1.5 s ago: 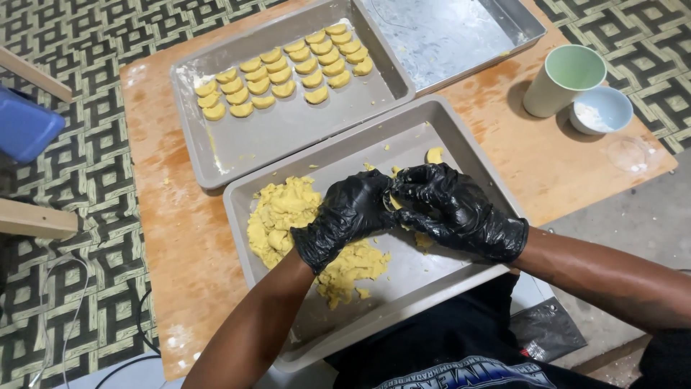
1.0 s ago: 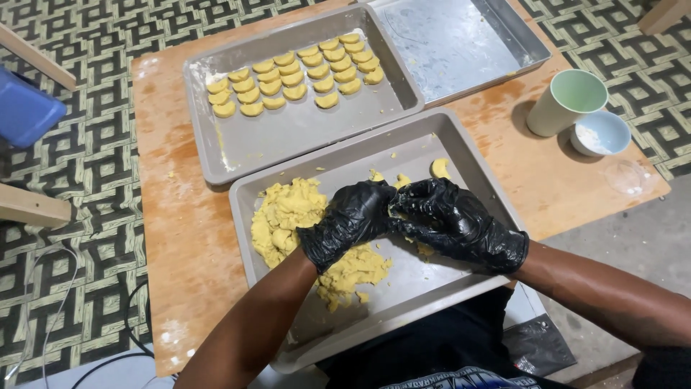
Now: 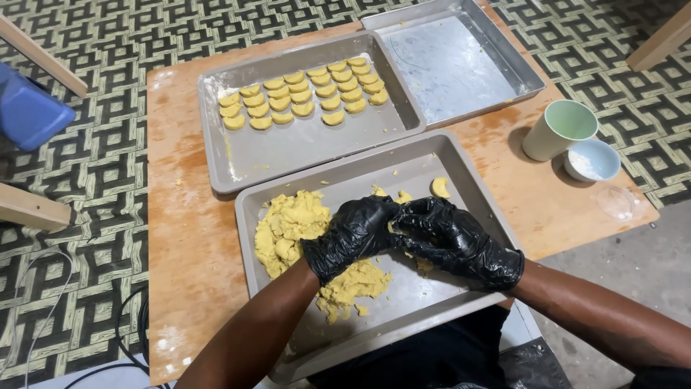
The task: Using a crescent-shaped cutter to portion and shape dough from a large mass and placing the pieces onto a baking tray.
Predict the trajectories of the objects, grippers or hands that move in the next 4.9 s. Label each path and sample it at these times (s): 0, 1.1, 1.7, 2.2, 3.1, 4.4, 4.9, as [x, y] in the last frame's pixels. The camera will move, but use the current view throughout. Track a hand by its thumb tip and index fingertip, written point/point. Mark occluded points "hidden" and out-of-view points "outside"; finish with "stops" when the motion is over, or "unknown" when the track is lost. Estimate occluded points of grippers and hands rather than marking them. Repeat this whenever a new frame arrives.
crescent-shaped metal cutter: [394, 227] [396, 226] [396, 225] [395, 225] [400, 221] [420, 214] [419, 219]
crescent dough piece: [392, 228] [391, 227] [392, 226] [390, 225] hidden [404, 238] [402, 240]
left hand: [405, 240]/[401, 222] [403, 244]/[399, 214] [408, 241]/[409, 218] [408, 244]/[408, 218] [400, 238]/[399, 224] [402, 250]/[398, 226] [396, 258]/[387, 232]
right hand: [404, 246]/[395, 221] [407, 238]/[409, 227] [409, 235]/[414, 229] [405, 235]/[407, 231] [408, 241]/[411, 228] [424, 228]/[424, 221] [426, 223]/[423, 225]

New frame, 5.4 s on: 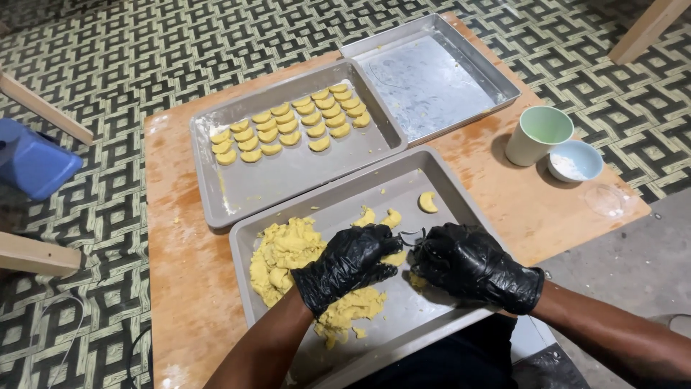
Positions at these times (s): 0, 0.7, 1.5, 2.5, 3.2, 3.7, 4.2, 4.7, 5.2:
small lump of yellow dough: hidden hidden hidden hidden hidden [440, 261] [441, 229] [417, 225] [454, 221]
left hand: [398, 269]/[400, 244] [394, 273]/[401, 242] [378, 278]/[388, 258] [376, 269]/[379, 247] [377, 261]/[382, 240] [377, 269]/[381, 242] [375, 269]/[377, 253] stops
right hand: [416, 272]/[424, 256] [425, 292]/[419, 282] [388, 284]/[392, 313] [378, 318]/[377, 296] [367, 306]/[382, 314] [403, 247]/[402, 255] [416, 217]/[419, 211] [414, 220]/[414, 204] [438, 192]/[438, 212]

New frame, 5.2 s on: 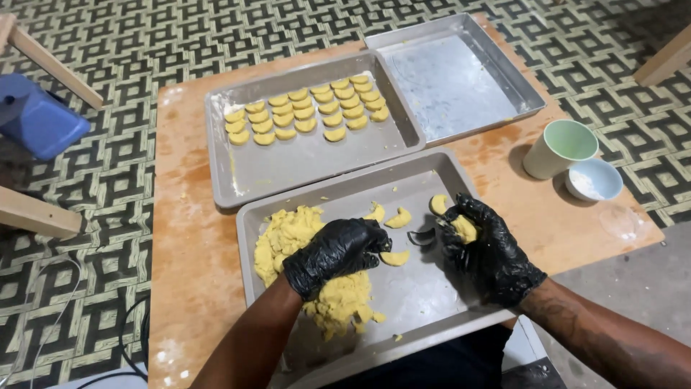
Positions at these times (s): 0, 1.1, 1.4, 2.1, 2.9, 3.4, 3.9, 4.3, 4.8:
crescent dough piece: [395, 258] [395, 258] [395, 258] [395, 258] [398, 257] [360, 207] stops
small lump of yellow dough: [464, 229] [476, 230] [476, 241] [441, 233] [427, 235] [428, 239] [429, 241] [426, 242] [421, 247]
left hand: [379, 264]/[383, 249] [379, 264]/[383, 248] [383, 273]/[383, 253] [401, 268]/[402, 244] [401, 267]/[402, 243] [357, 219]/[358, 195] [359, 226]/[355, 195] [409, 239]/[405, 223] [403, 255]/[403, 248]
right hand: [451, 198]/[449, 218] [477, 185]/[475, 236] [464, 210]/[463, 229] [432, 244]/[421, 208] [429, 242]/[421, 222] [432, 245]/[422, 223] [441, 249]/[433, 226] [430, 247]/[424, 228] [445, 226]/[425, 242]

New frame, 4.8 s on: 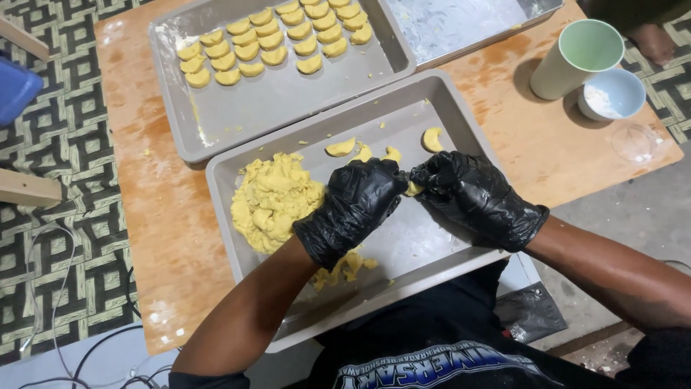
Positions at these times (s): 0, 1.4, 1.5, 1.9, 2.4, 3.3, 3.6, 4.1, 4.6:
left hand: [395, 198]/[395, 190] [389, 216]/[390, 200] [387, 216]/[388, 201] [383, 211]/[378, 196] [396, 215]/[390, 197] [389, 224]/[381, 211] [391, 219]/[382, 209] [386, 222]/[379, 210] [400, 224]/[394, 205]
right hand: [439, 163]/[417, 182] [406, 183]/[411, 167] [401, 185]/[403, 177] [406, 177]/[403, 174] [408, 168]/[405, 172] [398, 186]/[408, 163] [398, 184]/[406, 157] [401, 175]/[403, 158] [423, 181]/[423, 160]

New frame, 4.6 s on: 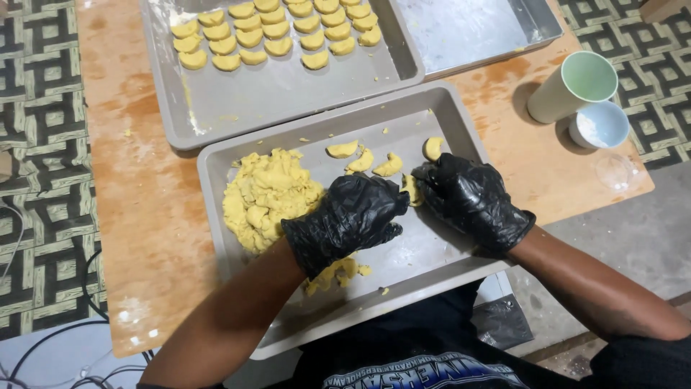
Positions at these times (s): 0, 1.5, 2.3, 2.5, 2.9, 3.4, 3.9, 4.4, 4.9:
crescent-shaped metal cutter: [411, 189] [398, 194] [407, 193] [403, 193] [399, 188] [402, 185] [402, 187] [398, 181] [405, 188]
small lump of yellow dough: [411, 190] [399, 196] [406, 195] [402, 196] [396, 192] [400, 189] [400, 191] [396, 184] [410, 191]
left hand: [398, 230]/[393, 210] [386, 223]/[380, 209] [381, 219]/[374, 209] [384, 217]/[375, 207] [383, 208]/[379, 203] [383, 205]/[380, 199] [384, 205]/[381, 197] [381, 213]/[380, 200] [383, 212]/[378, 200]
right hand: [425, 188]/[427, 168] [399, 211]/[393, 186] [425, 182]/[416, 184] [411, 201]/[409, 178] [416, 176]/[410, 183] [405, 183]/[407, 182] [409, 194]/[409, 179] [407, 198]/[404, 178] [398, 208]/[394, 178]

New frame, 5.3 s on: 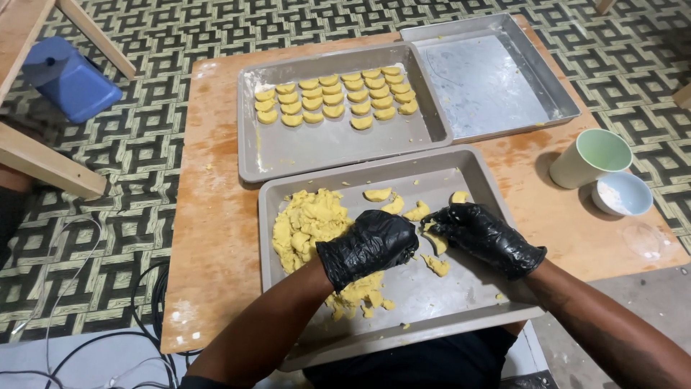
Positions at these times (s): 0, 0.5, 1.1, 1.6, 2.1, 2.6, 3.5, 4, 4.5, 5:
crescent-shaped metal cutter: [431, 233] [428, 236] [426, 236] [428, 233] [432, 239] [431, 239] [435, 243] [428, 175] [419, 181] [420, 193]
small lump of yellow dough: [435, 240] [434, 243] [433, 245] [432, 237] [438, 246] [436, 245] [444, 246] [433, 175] [419, 181] [417, 198]
left hand: [410, 254]/[404, 243] [407, 259]/[406, 246] [410, 254]/[407, 242] [410, 253]/[404, 245] [405, 254]/[400, 250] [403, 255]/[400, 249] [397, 258]/[393, 252] [421, 214]/[420, 186] [418, 197]/[417, 166] [418, 208]/[418, 180]
right hand: [424, 232]/[427, 219] [425, 226]/[427, 226] [419, 241]/[421, 236] [419, 253]/[418, 228] [423, 238]/[419, 222] [424, 229]/[423, 224] [435, 255]/[428, 247] [434, 180]/[428, 163] [416, 179]/[413, 161] [427, 188]/[430, 177]

